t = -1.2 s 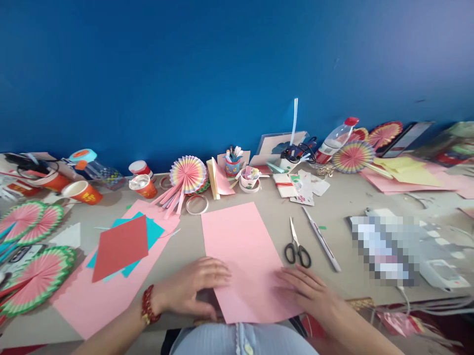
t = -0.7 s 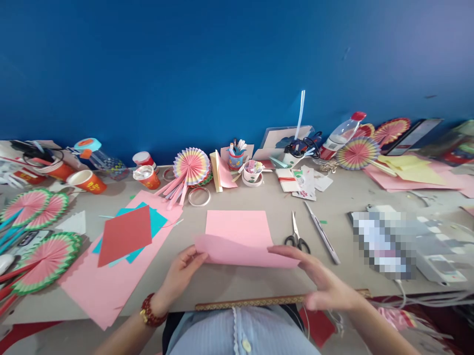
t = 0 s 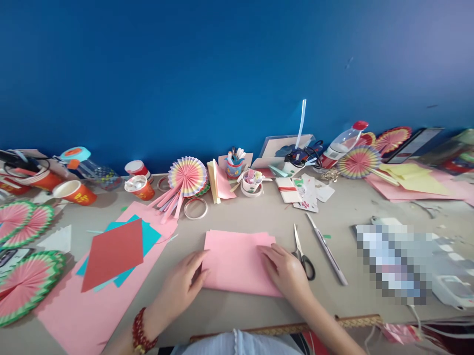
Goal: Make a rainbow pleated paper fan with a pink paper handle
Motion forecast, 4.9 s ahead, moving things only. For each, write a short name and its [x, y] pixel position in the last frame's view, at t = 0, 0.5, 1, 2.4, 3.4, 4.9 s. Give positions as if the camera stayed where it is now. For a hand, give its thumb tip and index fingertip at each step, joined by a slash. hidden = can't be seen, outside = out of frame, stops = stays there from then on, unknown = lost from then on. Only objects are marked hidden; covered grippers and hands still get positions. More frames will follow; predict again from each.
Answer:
left hand: [205, 270]/[211, 253] [227, 288]/[232, 257] [229, 293]/[228, 256] [229, 291]/[224, 252] [228, 294]/[229, 255] [230, 302]/[228, 255]
right hand: [269, 255]/[259, 250] [272, 255]/[261, 246] [271, 255]/[262, 246] [270, 253]/[261, 242] [278, 253]/[266, 241] [258, 258]/[252, 247]

